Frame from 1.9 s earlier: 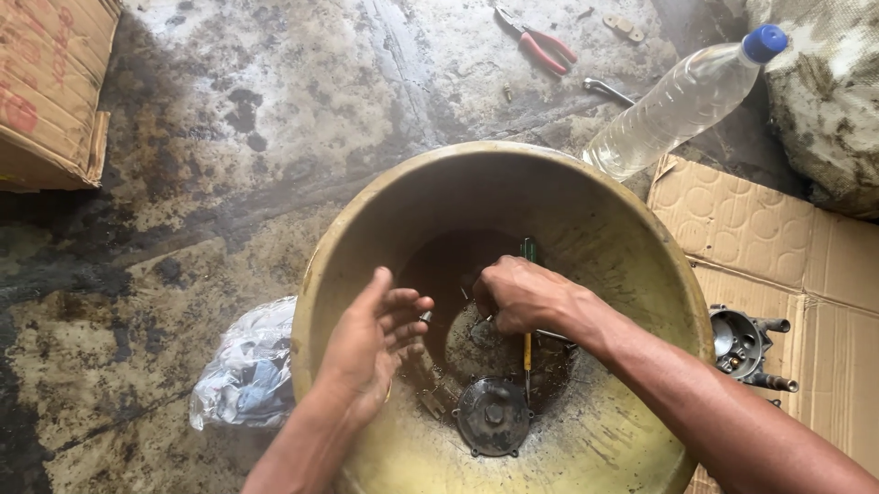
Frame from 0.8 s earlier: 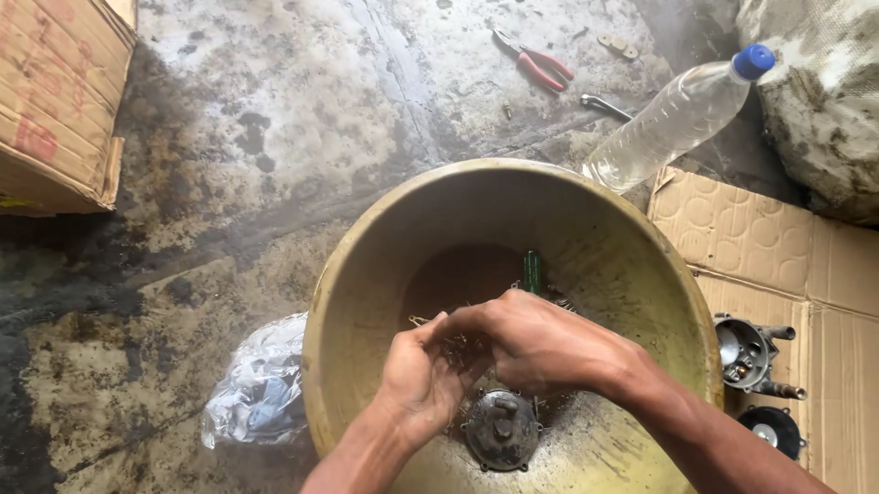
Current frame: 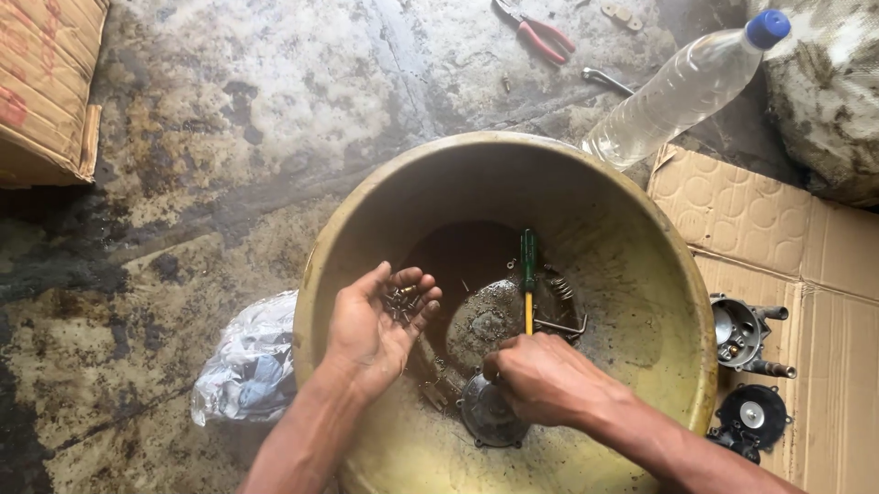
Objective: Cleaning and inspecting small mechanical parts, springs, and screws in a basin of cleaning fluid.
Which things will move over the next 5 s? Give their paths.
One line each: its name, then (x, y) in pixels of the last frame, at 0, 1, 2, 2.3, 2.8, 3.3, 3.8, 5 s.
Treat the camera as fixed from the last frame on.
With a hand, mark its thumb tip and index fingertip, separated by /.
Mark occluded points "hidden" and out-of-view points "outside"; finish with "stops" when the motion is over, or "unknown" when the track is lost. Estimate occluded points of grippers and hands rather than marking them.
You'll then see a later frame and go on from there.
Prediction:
handful of small screws: (401, 302) (408, 309) (409, 317) (418, 321) (442, 323) (424, 318) (410, 328) (375, 317)
left hand: (381, 264)/(412, 274) (397, 269)/(423, 282) (398, 277)/(420, 290) (406, 281)/(438, 295) (432, 293)/(462, 300) (411, 281)/(438, 293) (398, 290)/(422, 301) (361, 282)/(378, 289)
right hand: (512, 383)/(492, 379) (537, 351)/(525, 344) (543, 335)/(530, 319) (536, 324)/(532, 312) (567, 275)/(563, 260) (580, 311)/(571, 302) (537, 264)/(539, 255) (485, 260)/(482, 247)

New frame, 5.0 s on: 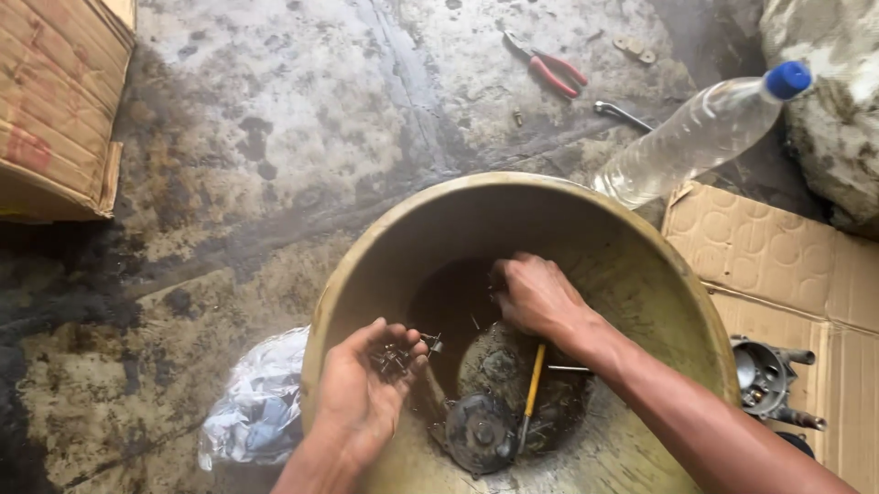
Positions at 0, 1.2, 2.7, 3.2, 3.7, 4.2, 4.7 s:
handful of small screws: (391, 360) (391, 349) (424, 362) (393, 348) (408, 349) (414, 355) (415, 359)
left hand: (378, 322)/(395, 330) (375, 310)/(400, 319) (409, 326)/(437, 330) (379, 313)/(404, 316) (399, 314)/(422, 321) (408, 315)/(425, 329) (410, 317)/(427, 330)
right hand: (505, 294)/(501, 281) (447, 336)/(435, 292) (517, 282)/(500, 270) (440, 328)/(445, 303) (518, 334)/(505, 315) (504, 343)/(510, 321) (564, 303)/(552, 293)

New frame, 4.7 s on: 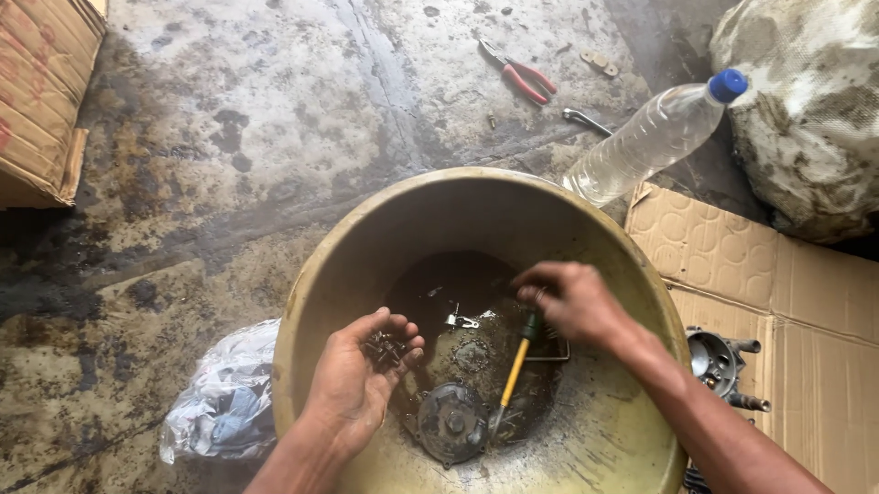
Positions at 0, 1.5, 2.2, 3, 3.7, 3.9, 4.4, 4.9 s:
green and yellow screwdriver: (518, 362) (518, 362) (525, 331) (496, 308) (496, 308) (504, 322) (526, 361) (516, 391)
round metal cover: (453, 423) (453, 423) (535, 438) (587, 355) (556, 405) stops
right hand: (529, 298)/(519, 290) (505, 301)/(510, 265) (486, 421)/(496, 403) (572, 343)/(541, 323) (526, 304)/(519, 291) (444, 267)/(467, 239) (463, 437)/(458, 402) (491, 306)/(479, 285)

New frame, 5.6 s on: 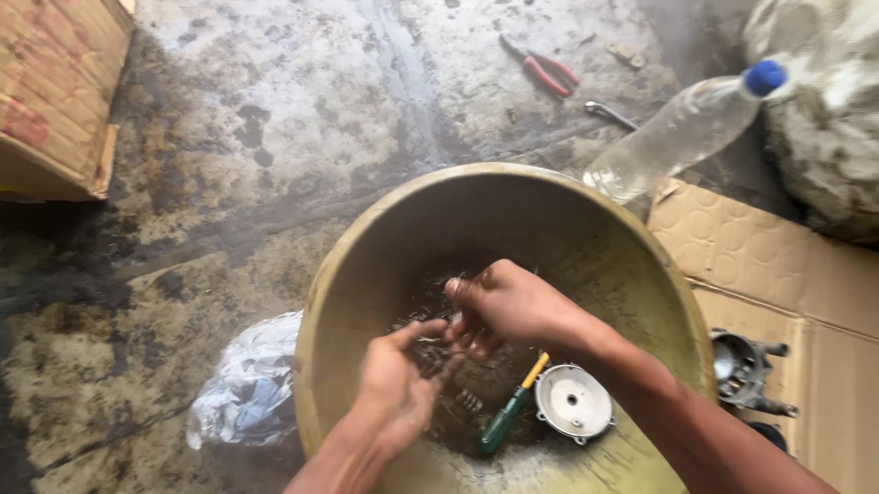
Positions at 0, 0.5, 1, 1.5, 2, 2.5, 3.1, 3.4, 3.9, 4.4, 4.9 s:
handful of small screws: (430, 357) (481, 356) (473, 362) (421, 352) (448, 342) (475, 369) (504, 359) (510, 350) (520, 336) hidden hidden
left hand: (416, 332)/(440, 324) (467, 326)/(497, 320) (456, 339)/(487, 334) (395, 324)/(432, 320) (434, 324)/(459, 317) (465, 342)/(487, 340) (455, 321)/(496, 327) (440, 325)/(470, 330) (409, 318)/(425, 331) (401, 331)/(419, 342) (391, 321)/(407, 329)
right hand: (452, 284)/(457, 329) (508, 367)/(495, 335) (519, 349)/(507, 334) (422, 281)/(453, 285) (471, 411)/(445, 384) (512, 384)/(505, 381) (502, 311)/(491, 326) (524, 277)/(518, 309) (504, 294)/(508, 318) (459, 282)/(467, 275) (457, 276)/(471, 275)

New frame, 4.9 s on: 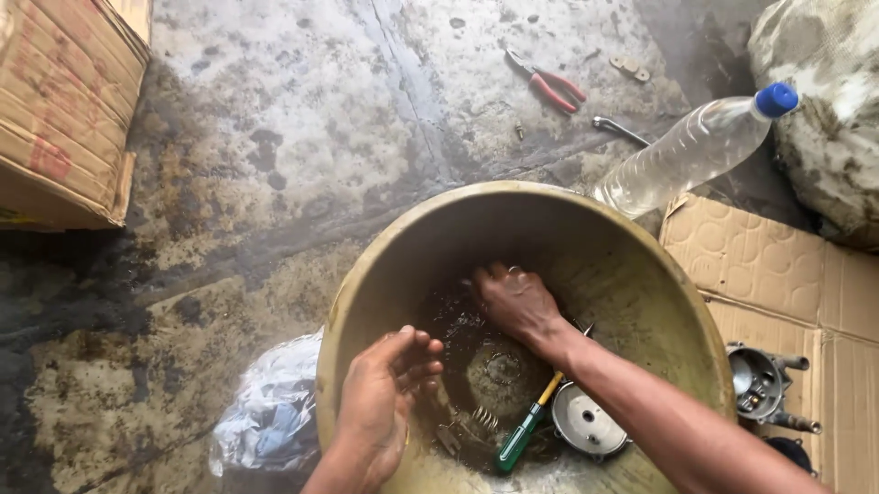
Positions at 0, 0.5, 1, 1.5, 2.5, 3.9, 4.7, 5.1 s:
handful of small screws: hidden hidden hidden hidden hidden (550, 352) (503, 395) (499, 384)
left hand: (405, 330)/(421, 338) (414, 348)/(430, 359) (419, 347)/(433, 359) (421, 353)/(436, 364) (438, 355)/(452, 369) (431, 343)/(465, 370) (485, 359)/(510, 355) (480, 346)/(503, 345)
right hand: (470, 282)/(485, 281) (467, 309)/(478, 305) (507, 282)/(504, 311) (475, 306)/(484, 304) (542, 306)/(562, 330) (546, 304)/(534, 329) (512, 341)/(498, 377) (557, 339)/(523, 360)

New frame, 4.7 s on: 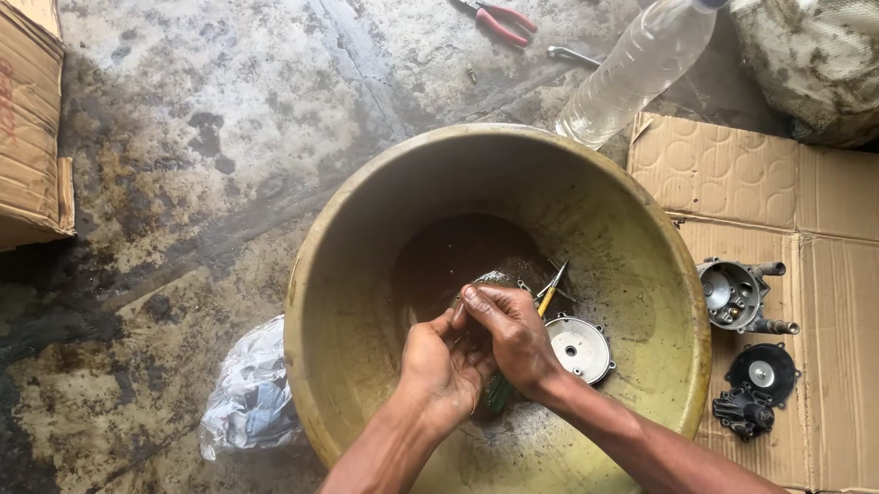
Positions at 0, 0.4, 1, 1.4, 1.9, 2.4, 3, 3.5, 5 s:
handful of small screws: (471, 343) (467, 333) (397, 327) (416, 319) (473, 295) hidden hidden (513, 286) (502, 275)
left hand: (453, 314)/(477, 306) (445, 300)/(466, 296) (375, 306)/(397, 297) (400, 300)/(420, 290) (455, 271)/(476, 265) (479, 261)/(536, 285) (503, 258)/(481, 234) (427, 245)/(481, 245) (382, 289)/(411, 304)
right hand: (470, 289)/(462, 326) (511, 280)/(481, 305) (410, 247)/(434, 243) (404, 237)/(435, 277) (495, 273)/(484, 264) (507, 252)/(475, 242) (504, 237)/(474, 220) (510, 242)/(502, 247) (495, 238)/(491, 254)

